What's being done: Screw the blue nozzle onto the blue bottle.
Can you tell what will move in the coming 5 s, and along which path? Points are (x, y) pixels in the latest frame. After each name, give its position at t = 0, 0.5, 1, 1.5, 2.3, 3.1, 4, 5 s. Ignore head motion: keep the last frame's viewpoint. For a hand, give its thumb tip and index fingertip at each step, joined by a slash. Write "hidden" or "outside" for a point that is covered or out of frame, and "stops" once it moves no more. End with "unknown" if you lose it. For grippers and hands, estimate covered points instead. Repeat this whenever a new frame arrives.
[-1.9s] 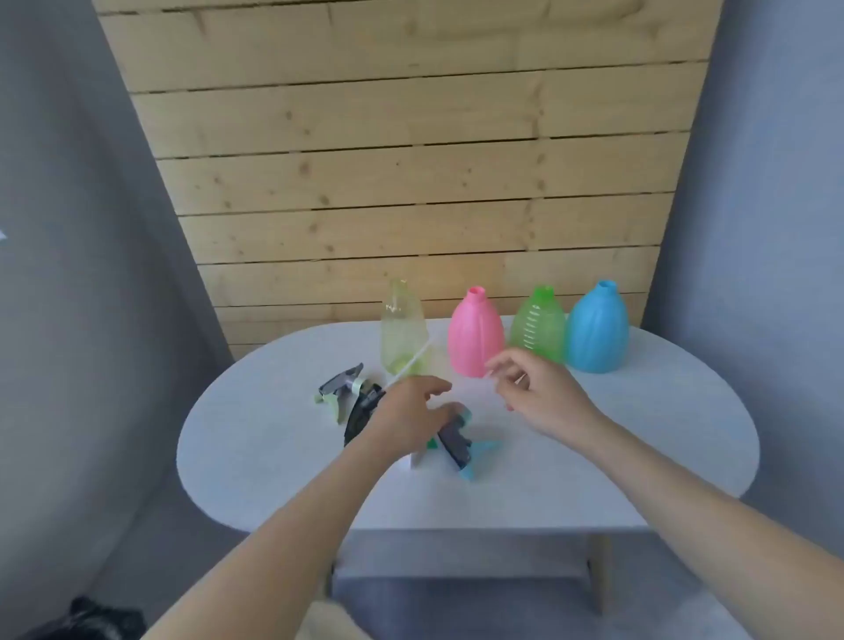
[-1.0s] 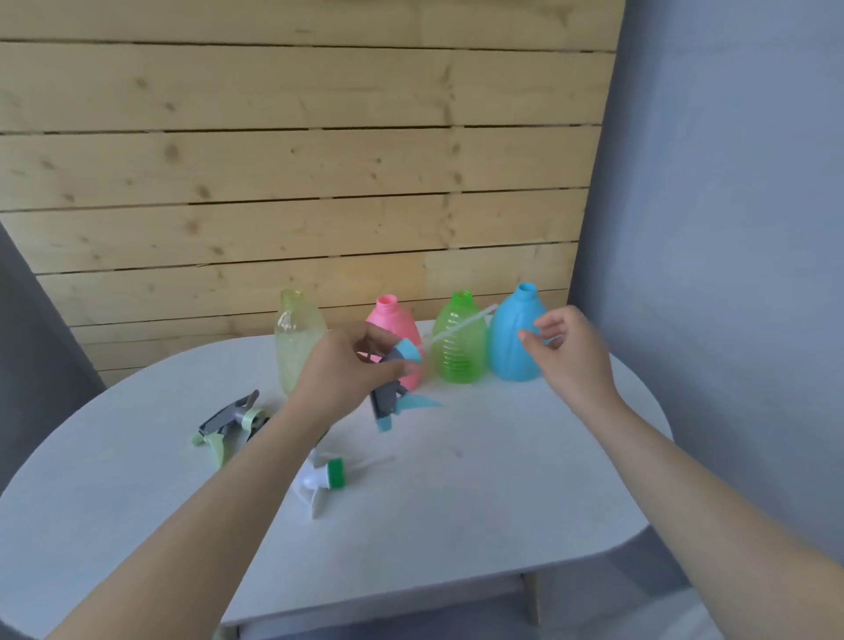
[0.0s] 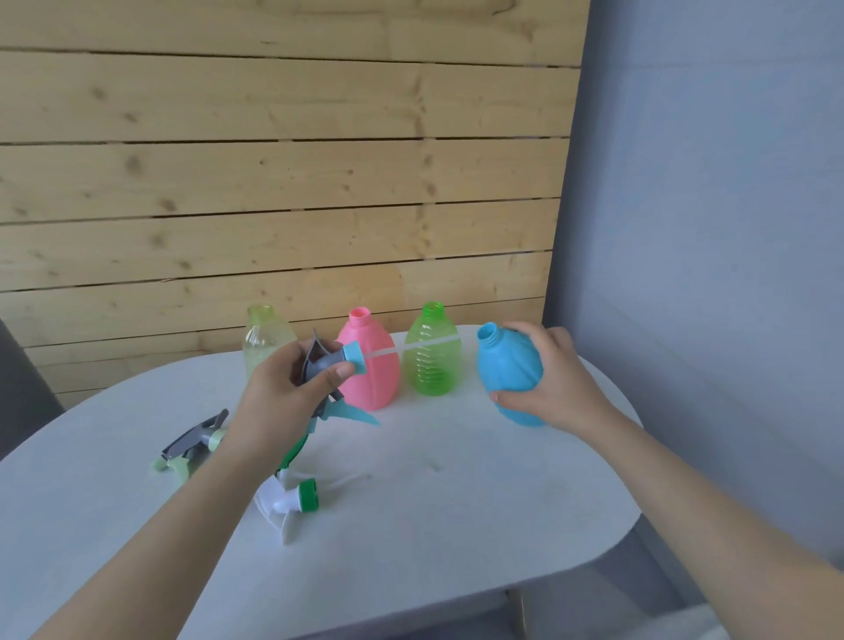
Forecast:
blue and gray spray nozzle: (323, 372) (312, 385) (336, 410) (337, 440) (298, 439) (293, 440) (294, 442) (298, 423)
blue bottle: (513, 373) (488, 376) (422, 411) (460, 476) (414, 404) (405, 414) (407, 423) (419, 415)
left hand: (347, 360)/(344, 356) (342, 372)/(338, 367) (371, 402)/(369, 388) (383, 470)/(381, 435) (356, 432)/(337, 415) (346, 438)/(330, 420) (345, 445)/(332, 422) (355, 425)/(332, 412)
right hand: (490, 396)/(500, 324) (478, 410)/(468, 335) (423, 453)/(402, 371) (430, 444)/(406, 435) (450, 386)/(426, 370) (441, 409)/(417, 384) (445, 365)/(414, 394) (431, 390)/(419, 409)

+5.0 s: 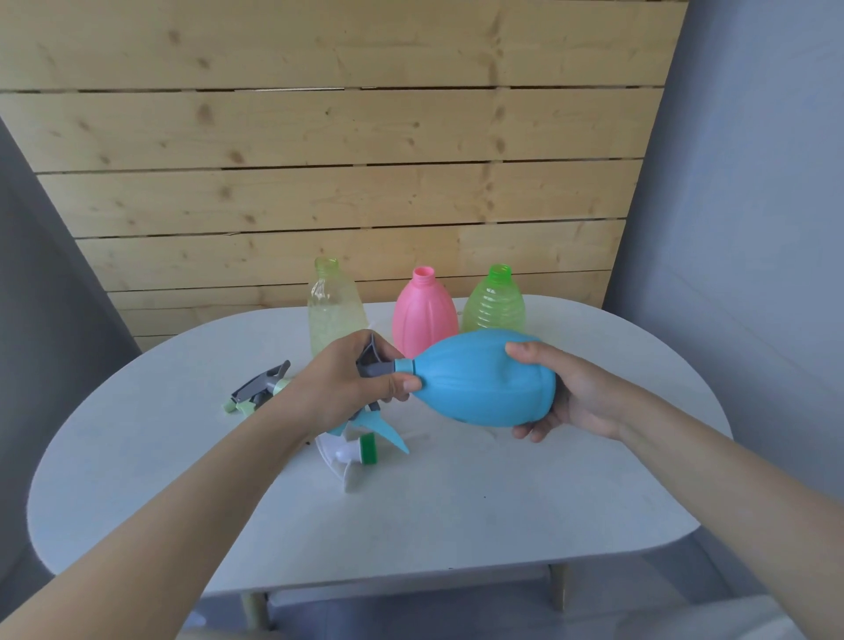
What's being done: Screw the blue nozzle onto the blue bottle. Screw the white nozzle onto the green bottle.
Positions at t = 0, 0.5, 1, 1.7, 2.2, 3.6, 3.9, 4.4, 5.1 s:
blue and gray spray nozzle: (369, 375) (422, 370) (565, 269) (589, 237) (572, 244) (558, 241) stops
blue bottle: (485, 379) (518, 410) (591, 346) (578, 317) (569, 317) (550, 315) stops
white nozzle with green trigger: (339, 453) (339, 453) (339, 453) (339, 453) (339, 453) (339, 453) (343, 453) (329, 453) (297, 426)
green ribbed bottle: (494, 306) (494, 306) (494, 306) (494, 306) (511, 312) (473, 411) (474, 423) (507, 420) (553, 393)
left hand: (422, 382)/(398, 368) (469, 398)/(445, 373) (544, 270)/(546, 258) (586, 240)/(573, 211) (491, 273)/(503, 258) (411, 363)/(412, 349) (369, 451)/(368, 421) (357, 454)/(348, 436) (333, 434)/(321, 420)
right hand: (502, 353)/(484, 373) (483, 424)/(474, 357) (560, 347)/(574, 296) (558, 315)/(600, 274) (550, 326)/(590, 284) (453, 441)/(453, 353) (460, 456)/(453, 364) (508, 459)/(484, 365) (550, 432)/(534, 342)

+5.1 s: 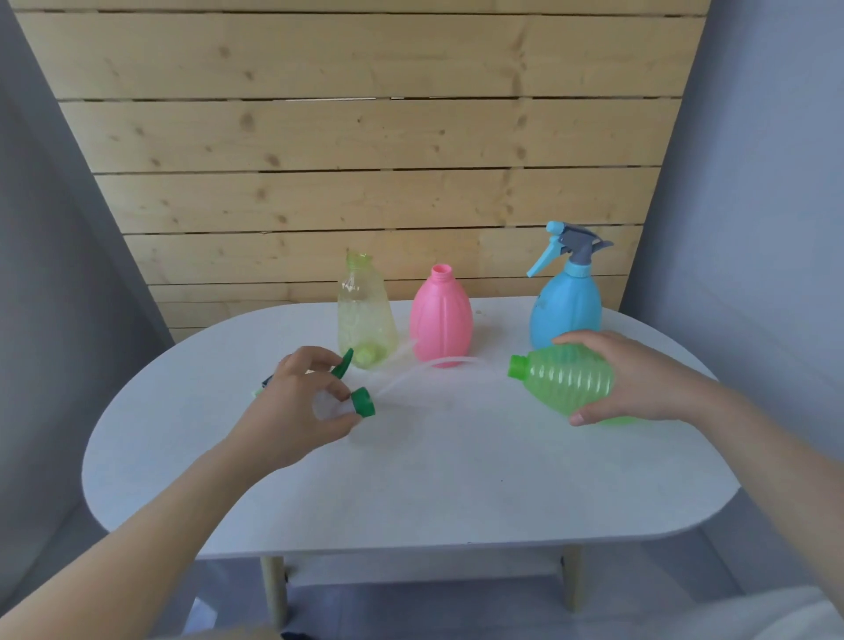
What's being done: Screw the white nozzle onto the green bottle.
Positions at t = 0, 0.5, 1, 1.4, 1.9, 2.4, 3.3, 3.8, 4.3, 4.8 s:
white nozzle with green trigger: (330, 404) (337, 410) (397, 401) (407, 340) (398, 316) (382, 309) (367, 303) (368, 307) stops
green ribbed bottle: (570, 380) (550, 382) (494, 401) (503, 378) (494, 372) (494, 377) (481, 350) (482, 346) (486, 361) (483, 356)
left hand: (360, 415)/(349, 402) (364, 424)/(357, 409) (418, 415)/(415, 397) (431, 360)/(414, 290) (422, 326)/(433, 326) (426, 338)/(422, 327) (413, 328)/(414, 320) (412, 327)/(413, 324) (414, 333)/(419, 328) (412, 332)/(415, 321)
right hand: (566, 421)/(552, 336) (548, 429)/(534, 338) (501, 449)/(466, 354) (497, 433)/(483, 332) (478, 406)/(484, 336) (496, 352)/(476, 364) (519, 303)/(485, 348) (513, 304)/(485, 341) (513, 311)/(484, 378) (512, 309)/(476, 368)

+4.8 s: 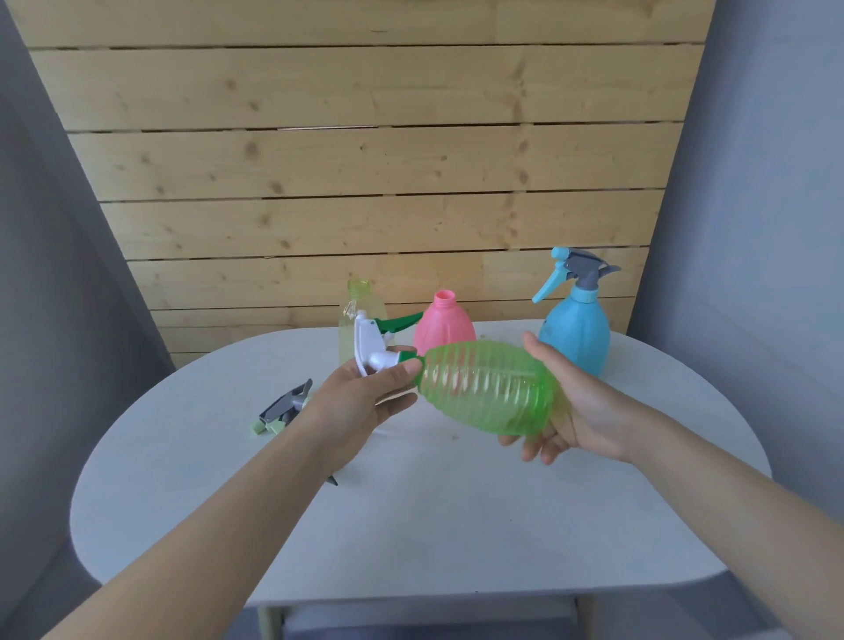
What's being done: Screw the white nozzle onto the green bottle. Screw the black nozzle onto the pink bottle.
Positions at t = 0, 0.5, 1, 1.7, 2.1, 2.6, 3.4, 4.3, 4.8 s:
white nozzle with green trigger: (371, 344) (380, 344) (354, 350) (365, 347) (368, 342) (397, 318) (482, 248) (504, 259) (455, 276)
green ribbed bottle: (488, 387) (497, 399) (472, 370) (485, 377) (488, 382) (494, 376) (513, 349) (518, 341) (463, 347)
pink bottle: (444, 323) (444, 323) (444, 323) (444, 323) (444, 323) (444, 323) (444, 323) (446, 317) (410, 347)
left hand: (414, 364)/(417, 351) (425, 383)/(430, 357) (403, 355)/(399, 346) (411, 354)/(418, 352) (416, 354)/(419, 353) (444, 333)/(434, 342) (523, 318)/(514, 294) (431, 304)/(430, 286) (415, 326)/(414, 307)
right hand: (518, 338)/(482, 400) (514, 346)/(496, 417) (499, 390)/(491, 327) (508, 340)/(488, 370) (512, 341)/(490, 380) (483, 395)/(493, 338) (482, 368)/(499, 316) (495, 361)/(524, 312) (455, 367)/(471, 316)

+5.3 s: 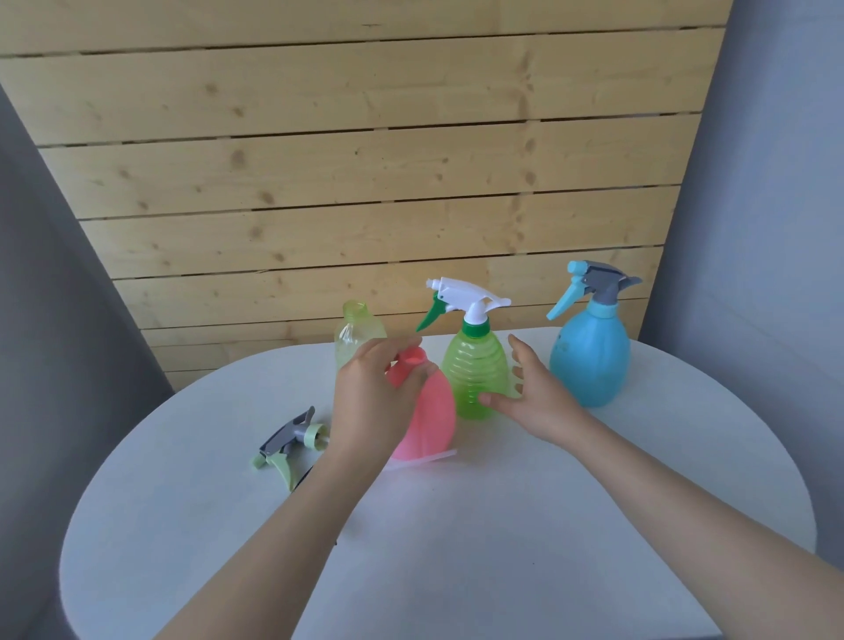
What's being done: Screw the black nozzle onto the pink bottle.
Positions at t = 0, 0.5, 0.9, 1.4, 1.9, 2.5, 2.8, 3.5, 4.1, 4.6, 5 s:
black spray nozzle: (303, 480) (303, 480) (303, 480) (317, 531) (273, 497) (283, 500) (275, 489) (346, 516) (351, 536) (339, 516) (333, 516)
pink bottle: (422, 408) (483, 434) (508, 465) (484, 480) (538, 451) (519, 449) (522, 441) (469, 471) (505, 521) (481, 454) (464, 440)
left hand: (423, 359)/(422, 335) (439, 367)/(433, 351) (364, 428)/(369, 423) (357, 491)/(326, 500) (309, 448)/(313, 447) (321, 453)/(325, 446) (308, 444)/(316, 437) (394, 469)/(396, 459) (417, 499)/(417, 473) (398, 471)/(390, 450) (391, 466)/(387, 461)
right hand: (475, 397)/(509, 335) (481, 473)/(480, 370) (499, 503)/(491, 398) (482, 527)/(461, 415) (545, 500)/(511, 400) (528, 498)/(499, 398) (530, 492)/(502, 389) (483, 531)/(453, 410) (488, 480)/(470, 474) (527, 389)/(494, 462) (506, 464)/(484, 394)

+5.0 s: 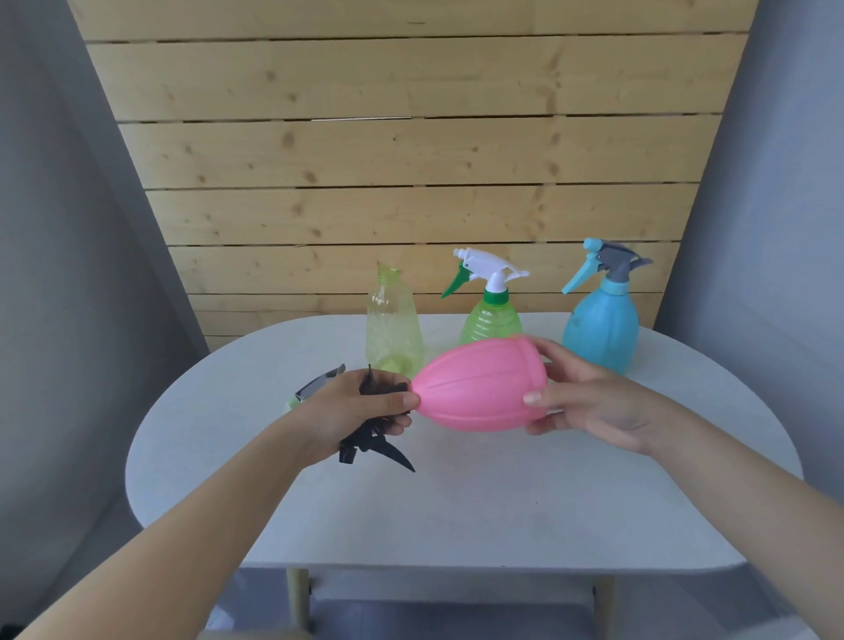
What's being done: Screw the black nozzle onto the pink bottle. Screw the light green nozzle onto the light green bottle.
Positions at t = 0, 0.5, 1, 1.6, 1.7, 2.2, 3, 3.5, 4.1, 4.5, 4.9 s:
black spray nozzle: (371, 420) (377, 421) (370, 417) (375, 414) (376, 414) (380, 404) (435, 276) (412, 260) (370, 276) (370, 269) (357, 264)
pink bottle: (481, 384) (486, 391) (480, 387) (488, 394) (491, 396) (486, 410) (469, 368) (432, 355) (385, 348) (384, 343) (373, 330)
light green translucent bottle: (393, 322) (393, 322) (393, 322) (393, 322) (393, 322) (393, 322) (392, 324) (356, 337) (313, 351) (319, 352) (350, 366)
left hand: (416, 401)/(412, 398) (427, 405)/(419, 398) (417, 397)/(414, 392) (421, 400)/(416, 394) (420, 400)/(415, 392) (431, 400)/(420, 386) (417, 319)/(365, 290) (377, 332)/(335, 305) (333, 347)/(289, 311) (341, 347)/(296, 313) (356, 347)/(344, 333)
right hand: (518, 401)/(501, 349) (519, 414)/(501, 351) (512, 410)/(507, 340) (510, 355)/(488, 369) (511, 354)/(488, 380) (503, 370)/(495, 340) (444, 360)/(476, 313) (404, 344)/(445, 308) (359, 344)/(403, 307) (355, 346)/(417, 304) (360, 367)/(379, 328)

